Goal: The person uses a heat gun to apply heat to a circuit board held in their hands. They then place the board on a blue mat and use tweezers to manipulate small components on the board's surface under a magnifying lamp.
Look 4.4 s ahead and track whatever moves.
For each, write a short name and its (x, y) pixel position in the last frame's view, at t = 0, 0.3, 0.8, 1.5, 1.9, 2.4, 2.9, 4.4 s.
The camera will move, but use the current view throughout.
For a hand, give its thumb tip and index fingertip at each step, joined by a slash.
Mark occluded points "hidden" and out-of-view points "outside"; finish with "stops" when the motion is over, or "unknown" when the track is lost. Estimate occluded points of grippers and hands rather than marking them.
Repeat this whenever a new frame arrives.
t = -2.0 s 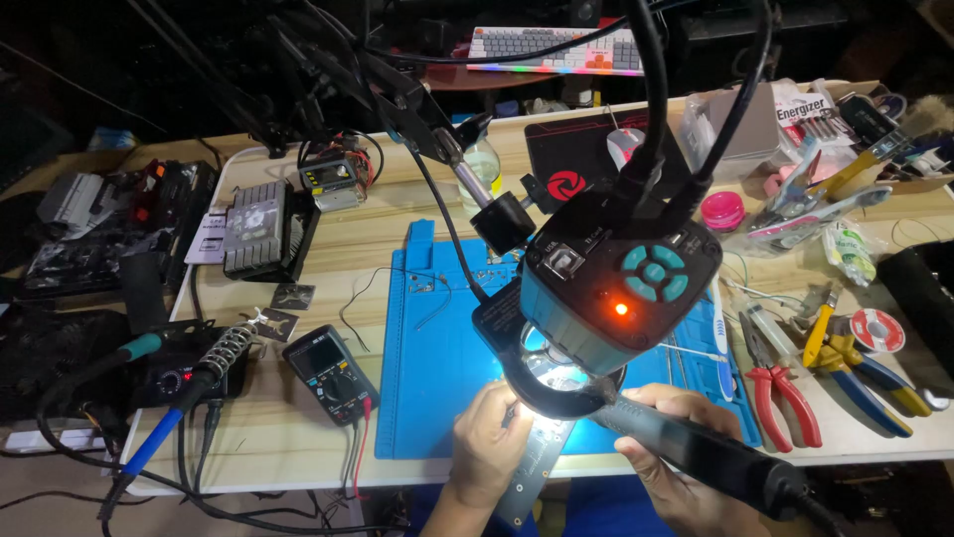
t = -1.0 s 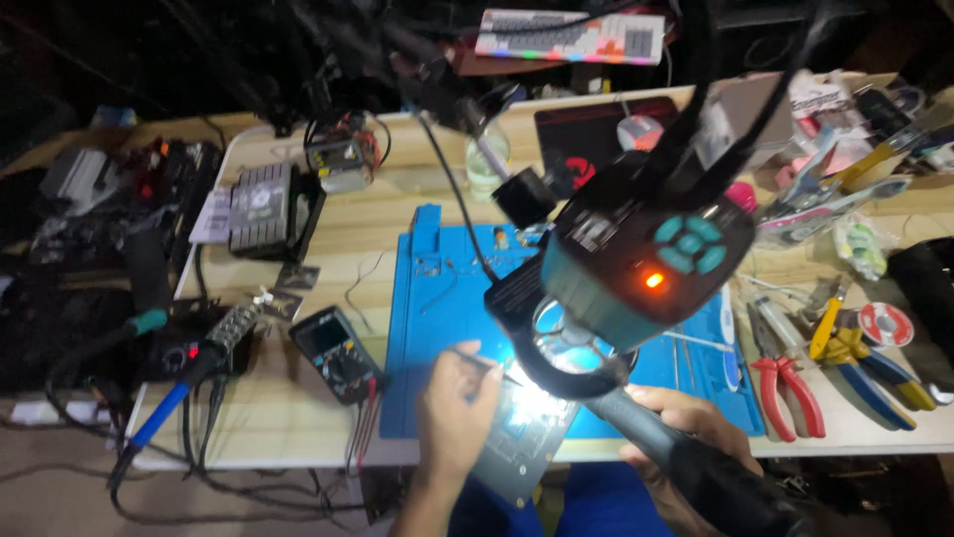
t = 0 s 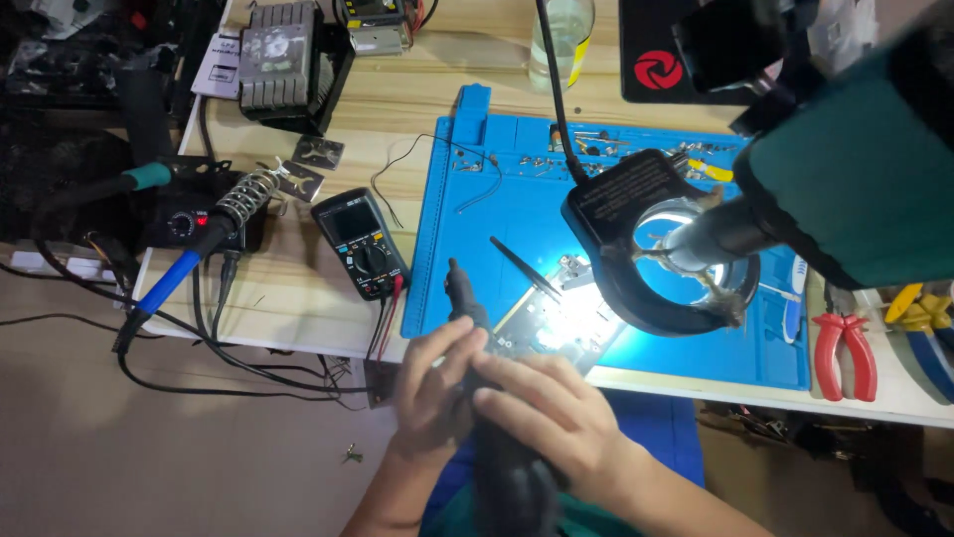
black heat gun: (495, 418) (426, 404) (388, 411) (498, 416) (541, 403) (535, 385) stops
thin metal tweezers: (525, 268) (508, 254) (504, 259) (735, 345) hidden hidden hidden hidden
left hand: (478, 378)/(477, 335) (464, 352)/(442, 331) (442, 395)/(393, 357) (577, 390)/(553, 345) (598, 378)/(579, 328) (604, 362)/(575, 315) stops
right hand: (511, 437)/(483, 395) (519, 298)/(515, 275) (531, 291)/(522, 266) (700, 340)/(719, 328) (653, 302)/(665, 281) (643, 310)/(647, 295) (640, 312)/(639, 308) (642, 315)/(647, 336)

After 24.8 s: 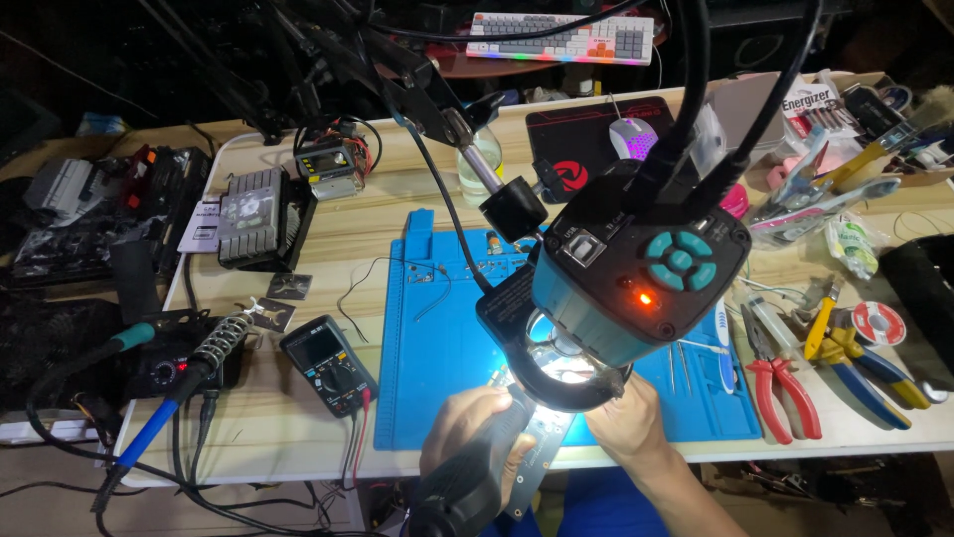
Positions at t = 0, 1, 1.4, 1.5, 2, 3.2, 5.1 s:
black heat gun: (470, 470) (469, 470) (469, 470) (469, 470) (469, 470) outside (133, 369)
thin metal tweezers: hidden hidden hidden hidden hidden (574, 375) (596, 375)
left hand: (533, 437)/(505, 402) (530, 437)/(505, 403) (532, 438)/(505, 403) (533, 437)/(505, 403) (532, 436)/(504, 401) (204, 506)/(138, 508) unknown
right hand: (599, 376)/(604, 360) (600, 376)/(606, 358) (600, 375)/(607, 358) (601, 376)/(607, 358) (601, 375)/(608, 357) (595, 373)/(610, 371) (573, 364)/(589, 367)

